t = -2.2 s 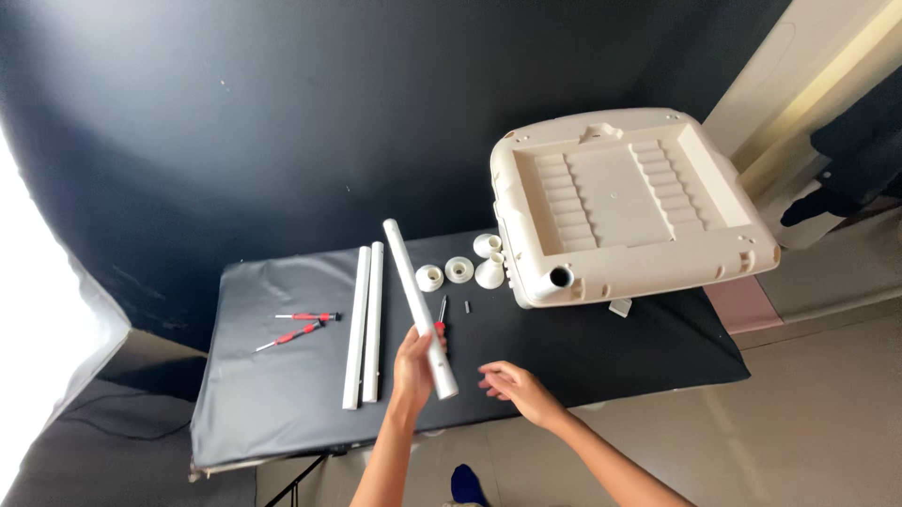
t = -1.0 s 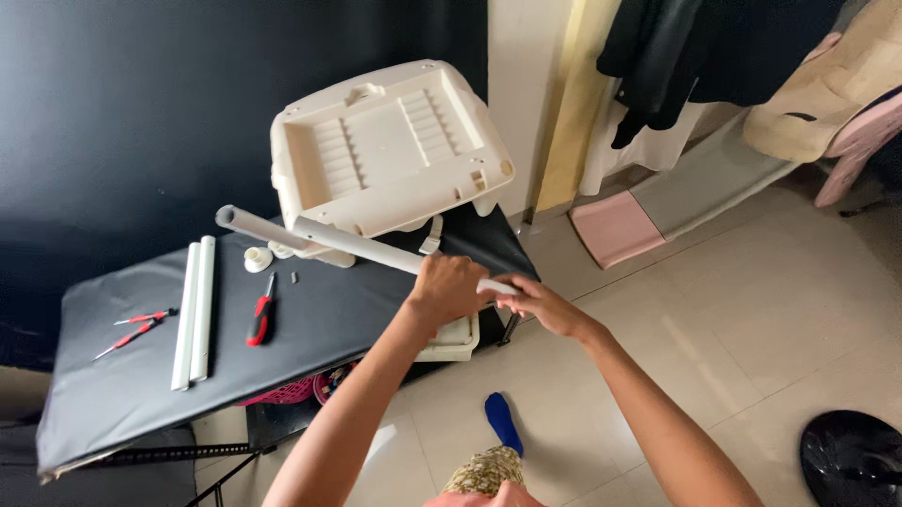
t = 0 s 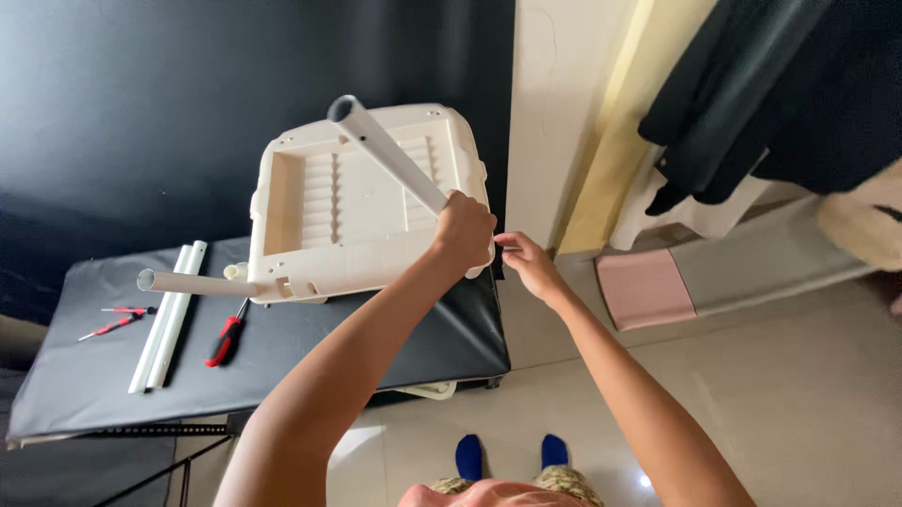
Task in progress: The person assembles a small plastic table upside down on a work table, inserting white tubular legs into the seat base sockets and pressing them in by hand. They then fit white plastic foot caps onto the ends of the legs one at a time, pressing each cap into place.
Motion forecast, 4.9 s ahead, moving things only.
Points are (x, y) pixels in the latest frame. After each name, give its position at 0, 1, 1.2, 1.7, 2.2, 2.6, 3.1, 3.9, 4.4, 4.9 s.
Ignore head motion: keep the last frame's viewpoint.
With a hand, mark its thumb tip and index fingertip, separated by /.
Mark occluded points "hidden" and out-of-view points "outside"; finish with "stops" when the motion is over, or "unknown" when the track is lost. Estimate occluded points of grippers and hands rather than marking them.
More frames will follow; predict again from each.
white tubular leg: (409, 175) (447, 222) (449, 222) (495, 204) (490, 188) (495, 185) (491, 186) (484, 198) stops
left hand: (480, 241)/(474, 235) (458, 262)/(449, 253) (454, 255)/(463, 253) (513, 172)/(483, 177) (505, 152)/(486, 193) (516, 162)/(491, 190) (498, 156)/(486, 184) (487, 170)/(480, 191) (486, 182)/(484, 206) (484, 218)/(471, 219)
right hand: (503, 253)/(493, 237) (468, 262)/(462, 240) (466, 255)/(466, 238) (466, 251)/(464, 242) (471, 257)/(463, 240) (468, 259)/(466, 243) (467, 258)/(466, 242) (475, 235)/(475, 237) (469, 241)/(473, 241) (474, 246)/(468, 244)

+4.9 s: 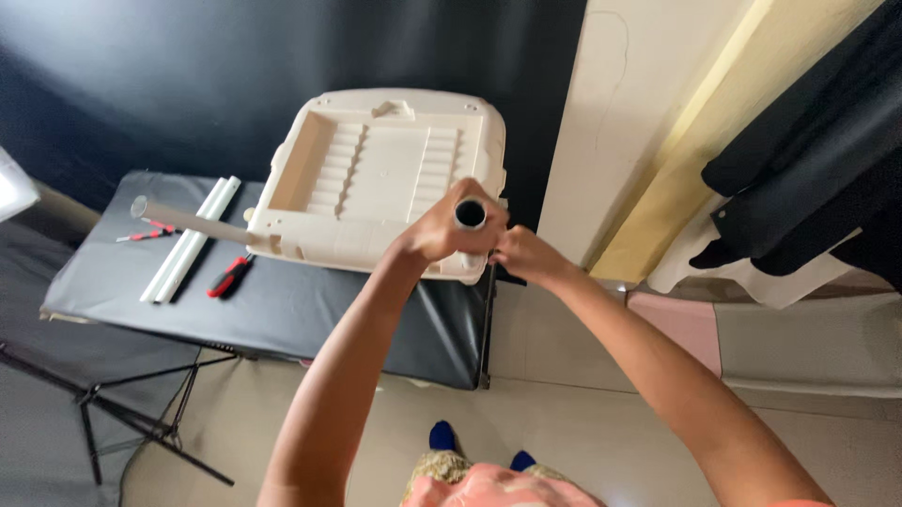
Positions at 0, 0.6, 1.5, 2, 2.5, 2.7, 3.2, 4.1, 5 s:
white tubular leg: (469, 232) (472, 262) (489, 239) stops
white tubular leg: (199, 239) (199, 239) (199, 239) (199, 239) (199, 239) (209, 221) (216, 224) (259, 218) (611, 334)
left hand: (487, 244)/(473, 241) (482, 247)/(477, 267) (506, 242)/(486, 200) (327, 277)/(332, 269) (227, 281)/(205, 261) (235, 282)/(217, 265) (251, 274)/(237, 272) (277, 293)/(298, 280) (579, 377)/(584, 321)
right hand: (490, 259)/(484, 255) (494, 266)/(477, 250) (501, 269)/(504, 265) (373, 304)/(372, 300) (322, 302)/(319, 299) (339, 297)/(337, 295) (339, 306)/(336, 304) (347, 345)/(345, 330) (600, 338)/(632, 308)

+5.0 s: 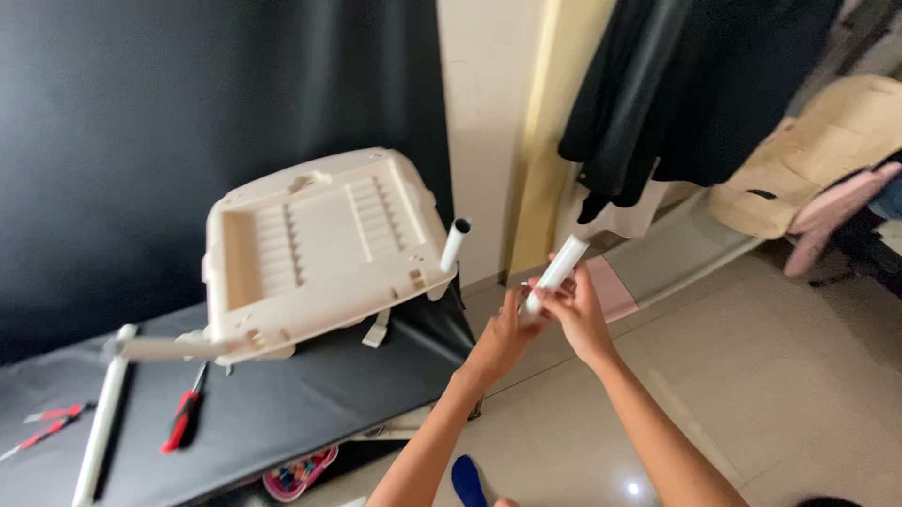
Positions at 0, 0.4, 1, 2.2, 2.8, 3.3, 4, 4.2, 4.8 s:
white tubular leg: (554, 275) (533, 273) (468, 183) (275, 134) (308, 131) (344, 68) (345, 74) (345, 77) (338, 86)
left hand: (547, 328)/(528, 286) (564, 272)/(561, 228) (528, 166)/(538, 135) (346, 191)/(339, 183) (344, 192)/(344, 186) (355, 77)/(314, 67) (343, 52)/(343, 81) (344, 61)/(346, 88) (332, 74)/(333, 87)
right hand: (545, 290)/(554, 260) (599, 223)/(589, 212) (536, 151)/(532, 159) (357, 179)/(348, 178) (355, 196)/(353, 201) (355, 186)/(354, 184) (360, 188)/(345, 187) (361, 195)/(341, 197) (367, 209)/(349, 205)

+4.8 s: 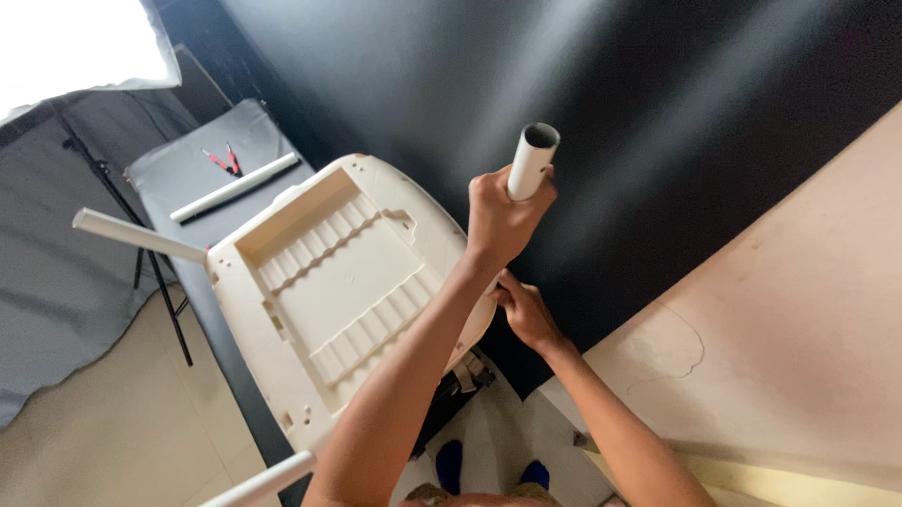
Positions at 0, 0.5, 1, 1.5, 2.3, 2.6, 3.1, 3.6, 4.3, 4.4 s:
white tubular leg: (516, 208) (509, 217) (510, 237) (498, 265) (503, 265) (496, 262) stops
left hand: (554, 179)/(544, 189) (534, 191)/(524, 201) (531, 230)/(521, 239) (515, 264)/(503, 270) (523, 248)/(515, 256) (507, 226)/(498, 248) (509, 222)/(489, 231) (485, 280)/(461, 234) (239, 309)/(201, 283) (276, 316)/(233, 299)
right hand: (496, 291)/(490, 268) (495, 281)/(488, 261) (489, 287)/(484, 267) (478, 295)/(473, 277) (473, 290)/(475, 268) (479, 292)/(475, 281) (473, 279)/(473, 266) (462, 283)/(473, 263) (522, 296)/(541, 273) (526, 304)/(537, 277)

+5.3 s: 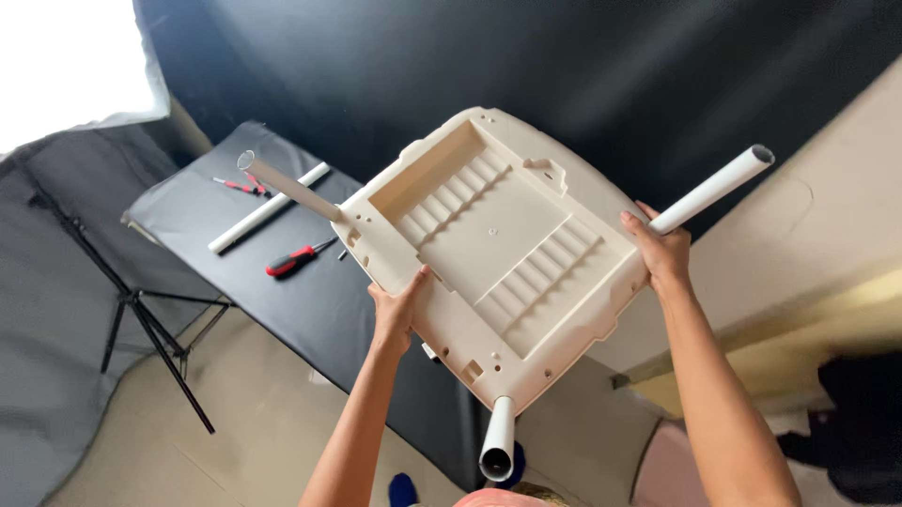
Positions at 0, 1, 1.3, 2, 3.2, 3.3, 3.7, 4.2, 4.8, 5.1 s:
cream plastic seat base: (490, 246) (597, 347) (624, 379) (521, 379) (501, 346) stops
white tubular leg: (499, 437) (469, 453) (534, 437) (333, 396) (300, 362) stops
white tubular leg: (710, 190) outside outside outside outside stops
white tubular leg: (269, 207) (269, 207) (269, 207) (269, 207) (269, 207) (269, 207) (307, 214) (363, 174) outside (736, 448)
left hand: (428, 269)/(390, 277) (516, 284)/(483, 263) (563, 297)/(522, 265) (480, 301)/(481, 280) (294, 245)/(287, 227) (270, 248)/(261, 226) (314, 237)/(314, 243) (383, 252)/(423, 237) outside outside
right hand: (623, 216)/(636, 202) (799, 437)/(803, 441) (814, 505)/outside outside (462, 399)/(468, 389) (464, 395)/(469, 386) (462, 385)/(468, 375) (458, 496)/(464, 465) outside outside

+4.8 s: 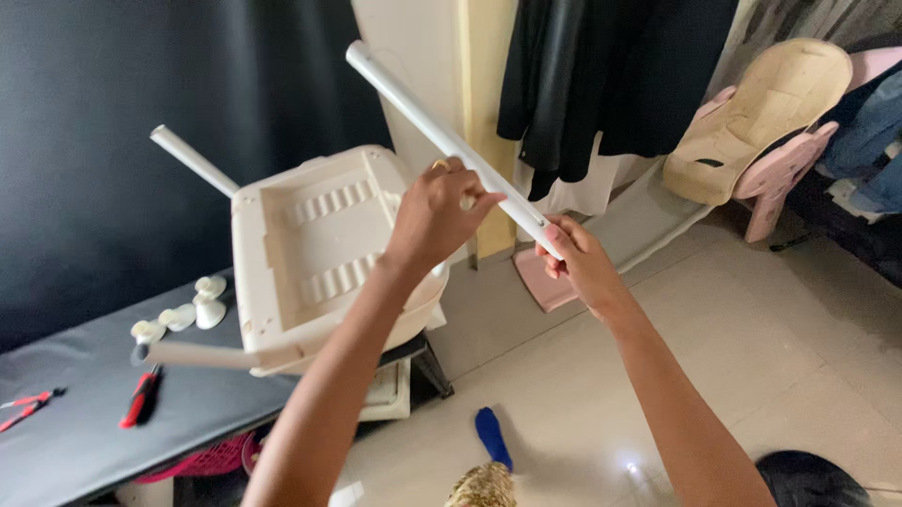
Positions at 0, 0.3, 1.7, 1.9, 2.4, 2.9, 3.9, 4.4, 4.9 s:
white tubular leg: (454, 148) (436, 124) (251, 119) (263, 108) (268, 127) (296, 154) (332, 66) (322, 78) (322, 87)
left hand: (492, 207)/(479, 202) (500, 203)/(533, 179) (335, 181)/(330, 179) (340, 181)/(332, 180) (341, 187)/(337, 188) (337, 212)/(333, 212) (307, 81)/(319, 104) (288, 90)/(301, 108) (296, 104)/(310, 122)
right hand: (548, 224)/(533, 224) (530, 194)/(514, 199) (348, 167)/(338, 181) (345, 191)/(340, 193) (339, 190)/(340, 190) (340, 197)/(336, 197) (343, 209)/(326, 204) (346, 205)/(328, 203) (337, 208)/(332, 207)

